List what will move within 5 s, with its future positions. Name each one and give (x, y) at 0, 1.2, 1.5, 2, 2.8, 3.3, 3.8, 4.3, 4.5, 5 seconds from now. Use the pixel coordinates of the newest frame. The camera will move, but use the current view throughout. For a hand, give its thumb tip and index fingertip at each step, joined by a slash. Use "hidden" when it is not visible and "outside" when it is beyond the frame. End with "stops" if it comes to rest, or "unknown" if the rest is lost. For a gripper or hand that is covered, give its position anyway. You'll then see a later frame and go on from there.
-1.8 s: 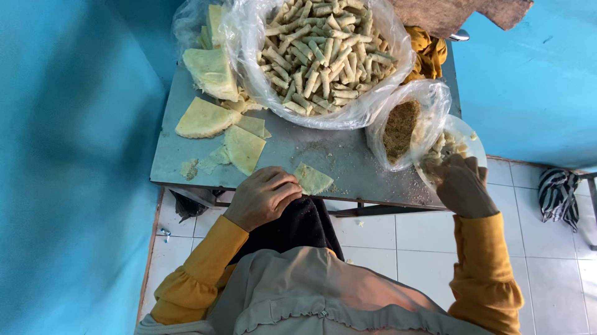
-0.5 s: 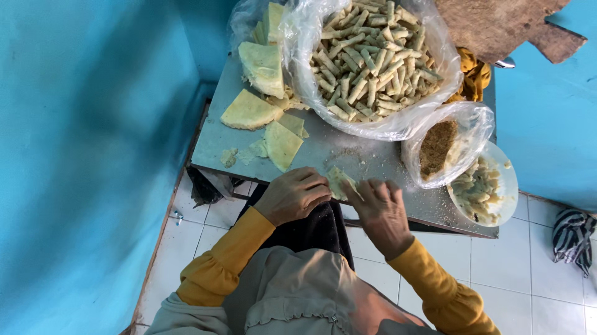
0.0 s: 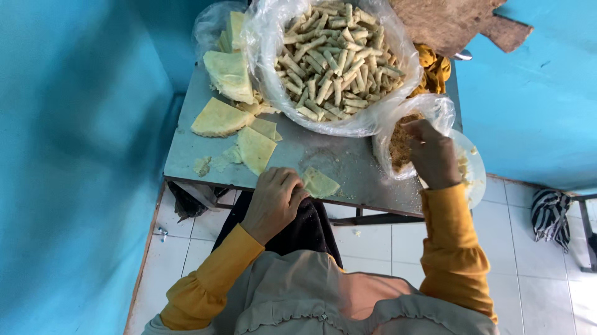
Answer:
thin triangular pastry wrapper: (320, 183) (298, 189) (306, 188) (308, 189) (310, 180) (308, 175) (306, 179) (303, 184) (302, 185) hidden
left hand: (306, 193)/(298, 187) (289, 197)/(283, 187) (288, 193)/(283, 191) (296, 208)/(300, 199) (302, 200)/(306, 187) (300, 183)/(300, 177) (299, 187)/(301, 182) (298, 203)/(296, 187) (301, 196)/(297, 174) (230, 154)/(226, 128)
right hand: (415, 139)/(408, 127) (305, 193)/(307, 184) (327, 187)/(329, 176) (329, 191)/(323, 170) (317, 185)/(316, 165) (315, 179)/(309, 154) (316, 184)/(310, 158) (319, 190)/(310, 171) (319, 193)/(312, 165) (316, 140)/(307, 116)

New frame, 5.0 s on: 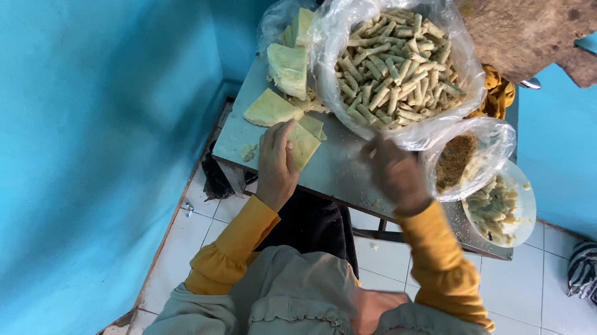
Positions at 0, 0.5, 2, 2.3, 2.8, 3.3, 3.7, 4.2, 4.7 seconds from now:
small stack of triangular pastry wrappers: (302, 145) (295, 135) (343, 185) (320, 161) (292, 134) stops
thin triangular pastry wrapper: hidden hidden hidden (368, 195) (369, 191) (373, 190) (370, 189) (357, 184) (365, 191)
left hand: (290, 146)/(292, 121) (280, 137)/(277, 129) (348, 194)/(346, 183) (320, 163)/(320, 157) (347, 213)/(351, 201) (349, 209)/(354, 198) (346, 208)/(351, 197) (340, 206)/(345, 196) (343, 195)/(339, 184)
right hand: (373, 147)/(370, 122) (302, 149)/(306, 128) (366, 201)/(377, 179) (393, 192)/(399, 173) (419, 233)/(423, 215) (483, 244)/(487, 229) (456, 222)/(455, 212) (375, 188)/(366, 160) (457, 188)/(450, 178)

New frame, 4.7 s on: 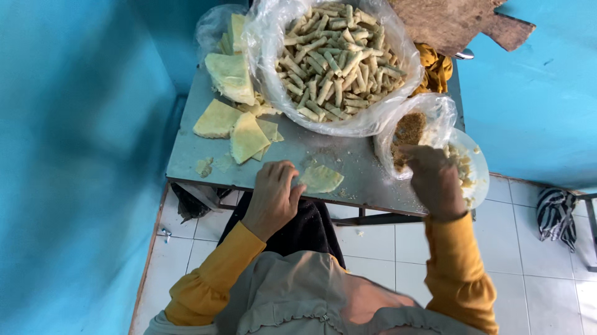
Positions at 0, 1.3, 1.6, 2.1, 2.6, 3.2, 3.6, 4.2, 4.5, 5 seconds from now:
thin triangular pastry wrapper: (322, 179) (311, 176) (318, 175) (319, 181) (312, 173) (321, 166) (319, 166) (320, 166) (314, 167) (313, 159)
left hand: (303, 187)/(296, 177) (303, 189)/(295, 180) (300, 186)/(297, 182) (301, 194)/(310, 186) (308, 187)/(312, 177) (313, 182)/(315, 172) (311, 172)/(310, 166) (312, 180)/(312, 172) (310, 185)/(310, 172) (296, 165)/(281, 135)
right hand: (408, 159)/(399, 150) (320, 181)/(321, 169) (341, 179)/(334, 163) (337, 179)/(331, 156) (324, 189)/(320, 164) (330, 175)/(330, 156) (327, 165)/(324, 144) (328, 171)/(321, 149) (328, 172)/(321, 151) (329, 169)/(319, 138)

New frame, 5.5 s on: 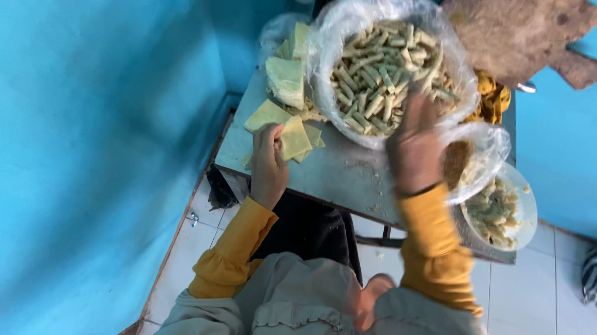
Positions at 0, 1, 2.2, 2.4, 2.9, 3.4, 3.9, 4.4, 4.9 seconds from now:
small stack of triangular pastry wrappers: (294, 139) (309, 141) (282, 143) stops
thin triangular pastry wrapper: hidden hidden (357, 194) (359, 192) (361, 193) (354, 197) (349, 198) (345, 192) (353, 197)
left hand: (277, 145)/(281, 125) (305, 154)/(308, 149) (345, 218)/(346, 202) (343, 216)/(349, 201) (343, 218)/(353, 203) (340, 214)/(338, 207) stops
right hand: (389, 126)/(388, 99) (323, 152)/(331, 132) (383, 235)/(384, 212) (476, 229)/(491, 210) (462, 233)/(480, 207) (462, 229)/(479, 216) (362, 204)/(348, 182) (365, 214)/(346, 198) (455, 160)/(466, 150)

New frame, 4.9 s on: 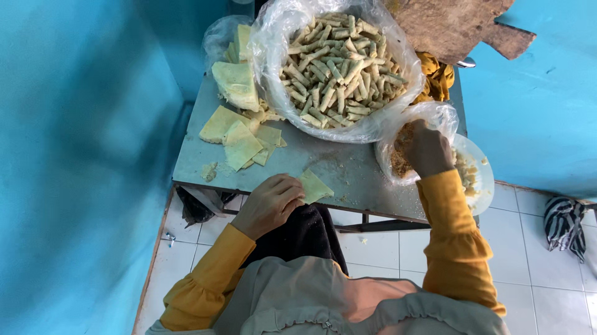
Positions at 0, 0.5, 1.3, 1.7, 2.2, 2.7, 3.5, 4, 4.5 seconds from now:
thin triangular pastry wrapper: (314, 187) (310, 186) (304, 189) (307, 189) (306, 182) (304, 179) (307, 183) (301, 184) hidden
left hand: (302, 204)/(299, 197) (297, 203)/(295, 191) (290, 201)/(285, 197) (300, 211)/(300, 193) (296, 197)/(302, 187) (300, 196)/(302, 187) (297, 192)/(299, 183) (309, 181)/(296, 149) (223, 151)/(223, 134)
right hand: (407, 138)/(416, 127) (402, 136)/(415, 117) (327, 198)/(323, 185) (331, 195)/(317, 178) (313, 198)/(315, 171) (310, 194)/(308, 165) (311, 185)/(309, 159) (310, 186)/(306, 153) (359, 105)/(342, 61)

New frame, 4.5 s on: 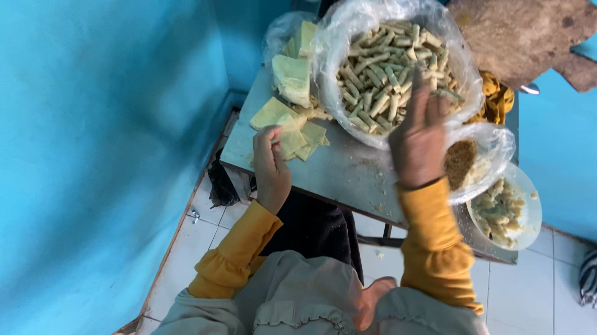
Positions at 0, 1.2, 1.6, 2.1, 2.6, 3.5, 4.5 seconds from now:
small stack of triangular pastry wrappers: (290, 139) (358, 201) (358, 209) (357, 196) (356, 214) (268, 184) (271, 163)
thin triangular pastry wrapper: hidden hidden hidden hidden hidden (358, 186) (348, 212)
left hand: (278, 143)/(281, 127) (357, 198)/(360, 200) (351, 200)/(353, 198) (364, 216)/(360, 198) (352, 215)/(356, 202) (261, 180)/(266, 177) (335, 197)/(335, 192)
right hand: (421, 119)/(416, 74) (379, 191)/(384, 166) (383, 202)/(390, 181) (371, 207)/(379, 190) (369, 210)/(383, 192) (355, 183)/(362, 162) (354, 199)/(362, 178)

